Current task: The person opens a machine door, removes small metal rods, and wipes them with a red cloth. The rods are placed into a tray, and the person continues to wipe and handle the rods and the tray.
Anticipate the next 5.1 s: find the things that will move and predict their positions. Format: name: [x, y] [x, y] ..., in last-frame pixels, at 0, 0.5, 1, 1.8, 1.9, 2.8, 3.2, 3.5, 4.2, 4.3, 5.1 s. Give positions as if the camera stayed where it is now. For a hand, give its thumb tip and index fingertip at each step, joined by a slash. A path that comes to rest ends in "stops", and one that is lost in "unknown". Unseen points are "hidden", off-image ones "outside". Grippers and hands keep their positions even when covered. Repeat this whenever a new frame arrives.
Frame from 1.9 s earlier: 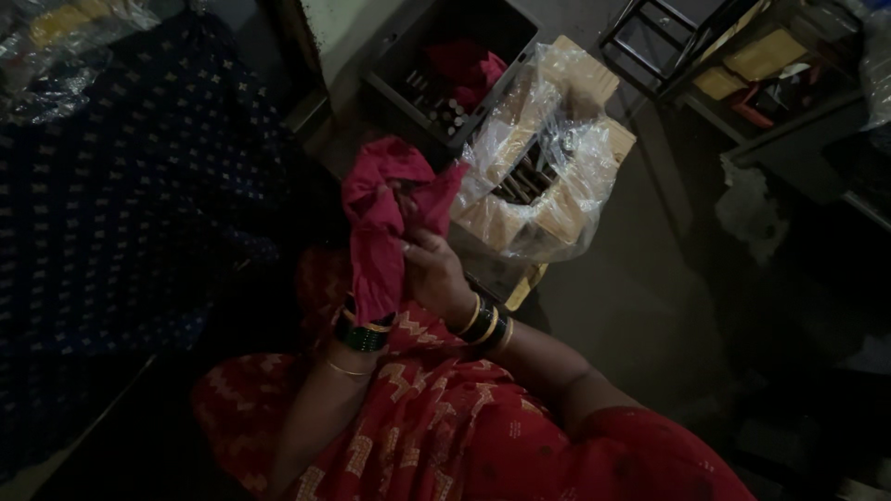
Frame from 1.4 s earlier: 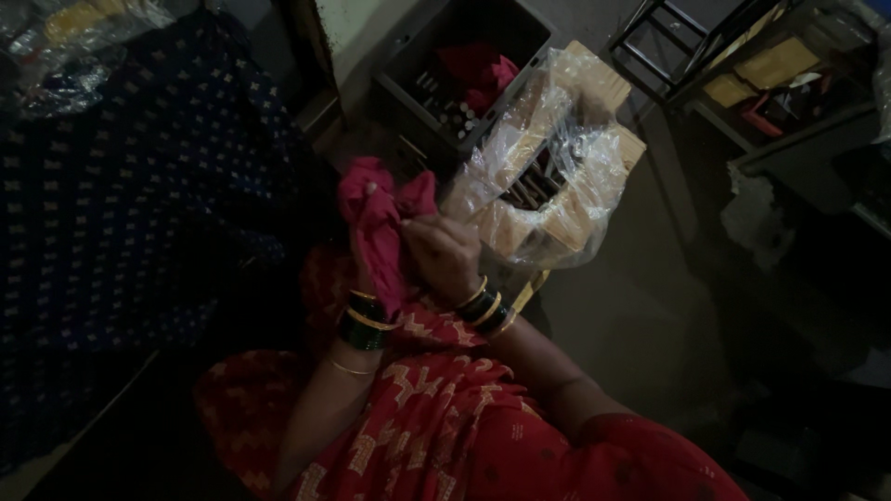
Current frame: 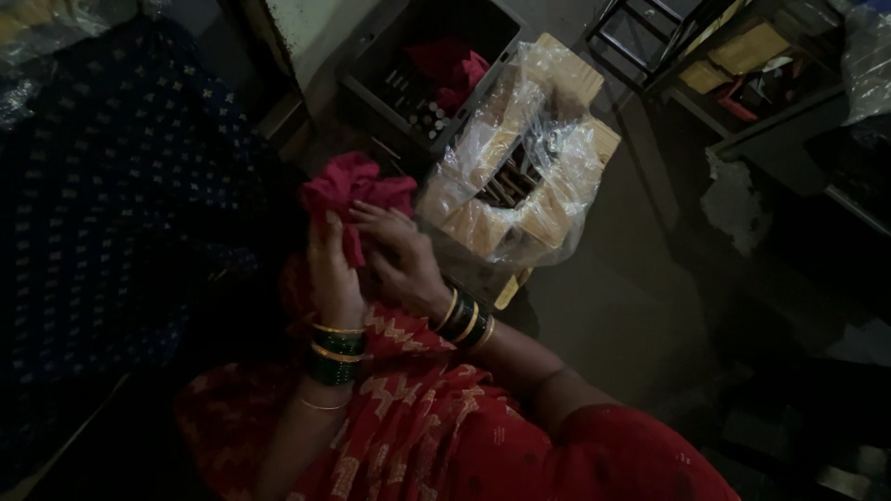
red wiping cloth: [355, 195] [395, 191] [571, 87] [557, 96] stops
left hand: [331, 217]/[332, 199] [406, 243]/[422, 209] [428, 471]/[473, 464] [437, 390]/[448, 356] [391, 346]/[403, 318] [150, 360]/[170, 375] [204, 348]/[190, 331] [266, 313]/[262, 288] [356, 312]/[349, 286] [365, 317]/[359, 291] [391, 322]/[376, 301]
right hand: [366, 242]/[354, 214] [415, 189]/[395, 186] [522, 110]/[573, 72] [435, 195]/[449, 153] [433, 196]/[450, 153] [442, 212]/[472, 137] [442, 208]/[472, 135] [443, 208]/[470, 138] [440, 209]/[468, 136] [438, 209]/[469, 137] [434, 208]/[462, 136]

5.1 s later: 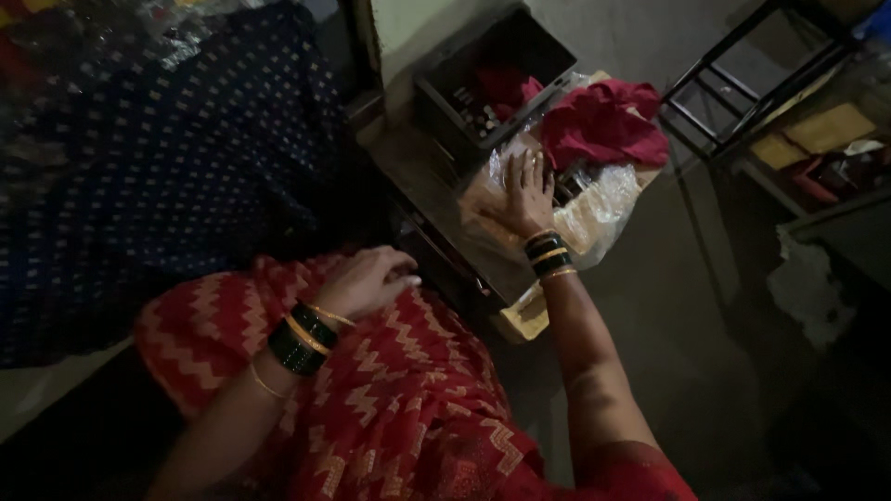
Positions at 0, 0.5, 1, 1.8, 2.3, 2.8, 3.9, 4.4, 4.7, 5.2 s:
left hand: [417, 282]/[408, 266] [398, 243]/[390, 241] [324, 233]/[315, 218] [396, 231]/[378, 202] [417, 234]/[412, 227] [408, 241]/[400, 226] [387, 195]/[381, 180] [408, 222]/[405, 206] [385, 198]/[382, 200] [357, 226]/[345, 229]

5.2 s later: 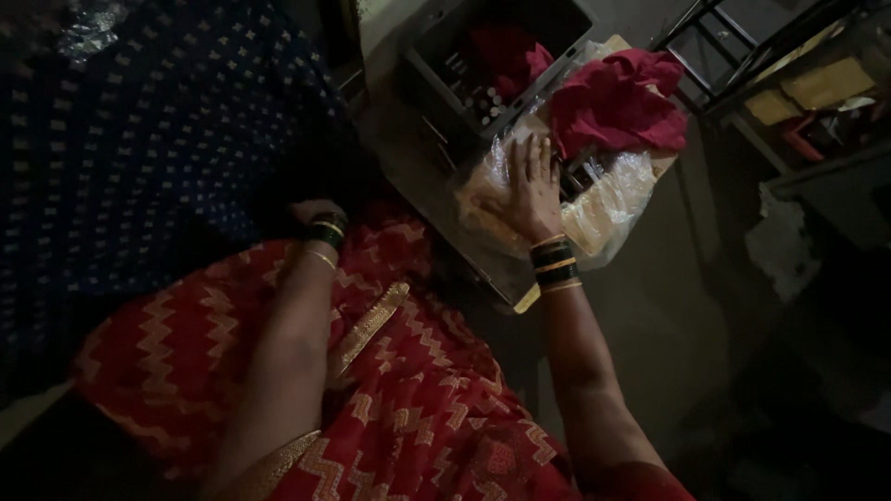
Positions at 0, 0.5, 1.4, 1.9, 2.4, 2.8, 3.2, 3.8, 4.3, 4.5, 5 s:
small metal rod with hollow end: hidden hidden hidden hidden hidden hidden [425, 154] [376, 193] [366, 202] [364, 203] [361, 194]
left hand: [337, 210]/[324, 212] [336, 195]/[334, 205] [406, 220]/[401, 202] [418, 243]/[426, 238] [409, 243]/[419, 238] [400, 239]/[409, 231] [376, 204]/[373, 178] [360, 201]/[351, 168] [350, 207]/[347, 183] [350, 209]/[347, 185] [338, 205]/[334, 181]
right hand: [474, 202]/[518, 136] [475, 202]/[518, 138] [479, 205]/[523, 139] [520, 133]/[524, 125] [433, 151]/[436, 157] [425, 152]/[432, 134] [430, 144]/[435, 125] [366, 203]/[371, 179] [349, 214]/[353, 189] [346, 214]/[350, 189] [351, 211]/[346, 179]

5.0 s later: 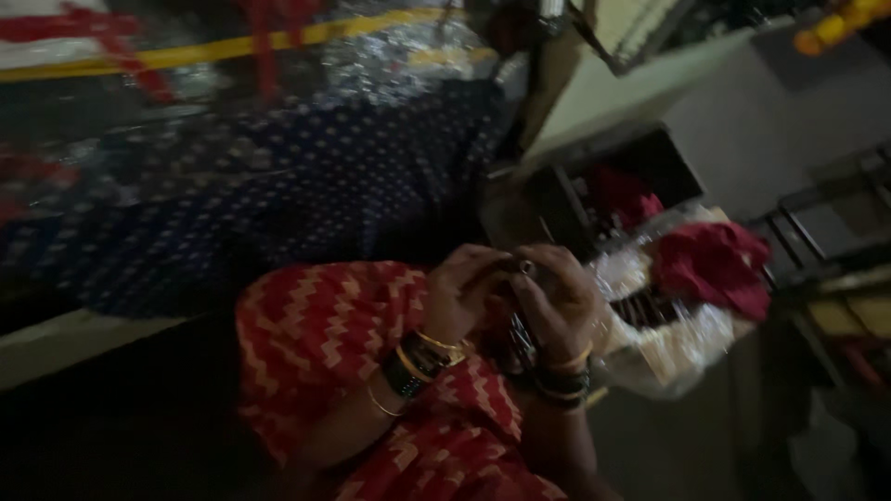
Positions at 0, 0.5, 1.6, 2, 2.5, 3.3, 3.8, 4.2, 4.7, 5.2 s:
small metal rod with hollow end: [525, 267] [526, 269] [545, 286] [548, 283] [531, 273] [509, 283] [505, 293] [493, 287] [484, 286] [480, 284]
left hand: [496, 268]/[505, 250] [497, 278]/[508, 257] [518, 303]/[531, 289] [518, 302]/[525, 294] [508, 292]/[514, 277] [518, 294]/[516, 265] [516, 297]/[510, 275] [506, 291]/[497, 271] [499, 289]/[488, 273] [493, 288]/[485, 272]
right hand: [517, 277]/[525, 253] [517, 276]/[521, 258] [542, 293]/[534, 275] [545, 290]/[538, 272] [527, 283]/[534, 262] [515, 279]/[514, 267] [503, 289]/[498, 269] [491, 290]/[485, 268] [482, 287]/[477, 270] [487, 294]/[488, 272]

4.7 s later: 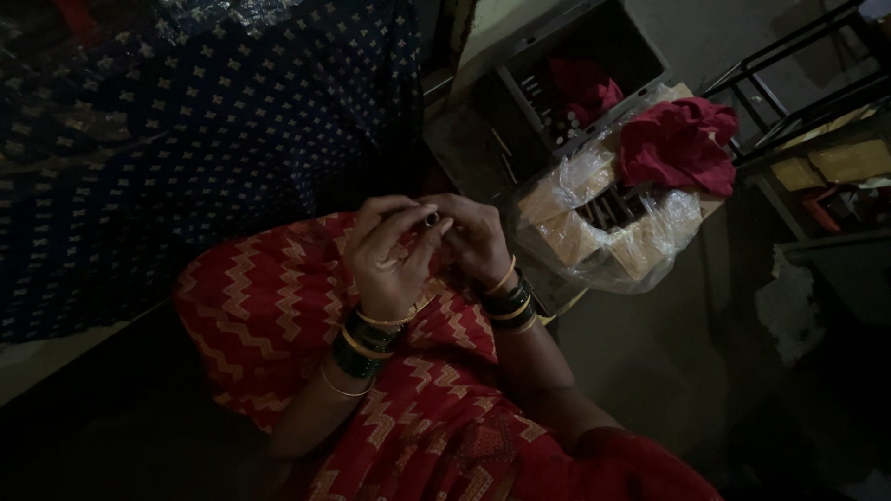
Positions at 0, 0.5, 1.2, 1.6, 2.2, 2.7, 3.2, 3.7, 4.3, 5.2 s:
small metal rod with hollow end: [430, 218] [426, 217] [573, 165] [596, 150] [623, 132] [631, 209] hidden hidden hidden hidden
small metal rod: [508, 168] [508, 168] [508, 168] [508, 168] [508, 168] [508, 168] hidden hidden hidden [466, 187]
left hand: [446, 219]/[430, 204] [439, 219]/[427, 203] [500, 262]/[508, 244] [531, 364]/[545, 341] [522, 368]/[530, 348] [515, 376]/[526, 352] [518, 365]/[522, 343] [506, 317]/[508, 303] [479, 268]/[488, 263] [465, 209]/[454, 181]
right hand: [430, 220]/[420, 202] [438, 226]/[432, 202] [565, 169]/[578, 152] [611, 128]/[619, 126] [619, 140]/[635, 138] [631, 208]/[642, 199] [569, 172]/[573, 165] [503, 161]/[501, 165] [497, 170]/[497, 170] [472, 202]/[468, 181]

